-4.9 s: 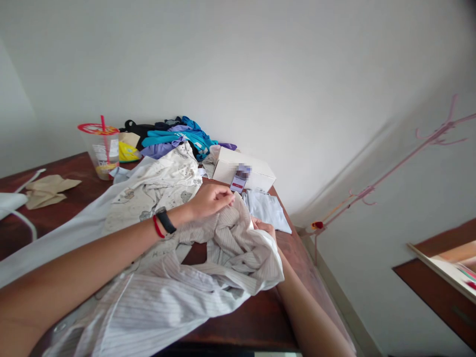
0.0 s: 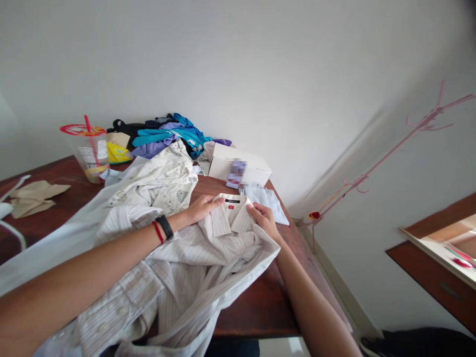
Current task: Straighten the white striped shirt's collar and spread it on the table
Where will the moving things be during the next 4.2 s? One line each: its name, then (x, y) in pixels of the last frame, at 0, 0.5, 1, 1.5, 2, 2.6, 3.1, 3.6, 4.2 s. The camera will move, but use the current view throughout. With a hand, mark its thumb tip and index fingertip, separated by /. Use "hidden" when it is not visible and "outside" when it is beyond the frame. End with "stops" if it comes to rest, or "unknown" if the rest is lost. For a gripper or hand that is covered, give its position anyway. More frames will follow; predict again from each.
left hand: (227, 200)/(227, 208) (227, 204)/(225, 210) (229, 205)/(227, 209) (228, 203)/(226, 208) (226, 202)/(224, 209) (228, 205)/(226, 209) (230, 208)/(228, 211) stops
right hand: (248, 207)/(245, 213) (248, 206)/(242, 213) (247, 206)/(245, 218) (247, 205)/(239, 203) (245, 206)/(238, 203) (247, 205)/(245, 219) (246, 207)/(245, 219) (245, 207)/(245, 219) (244, 207)/(241, 218)

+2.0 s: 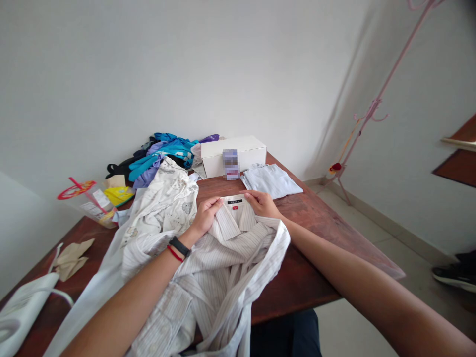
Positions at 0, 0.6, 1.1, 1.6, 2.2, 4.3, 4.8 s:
left hand: (224, 200)/(227, 206) (227, 202)/(229, 205) (229, 204)/(231, 206) (229, 205)/(232, 204) (229, 205)/(230, 207) (207, 192)/(210, 188) (241, 228)/(242, 214)
right hand: (245, 195)/(239, 194) (246, 193)/(250, 207) (246, 196)/(250, 207) (245, 196)/(250, 207) (245, 196)/(247, 207) (243, 200)/(240, 202) (250, 270)/(246, 267)

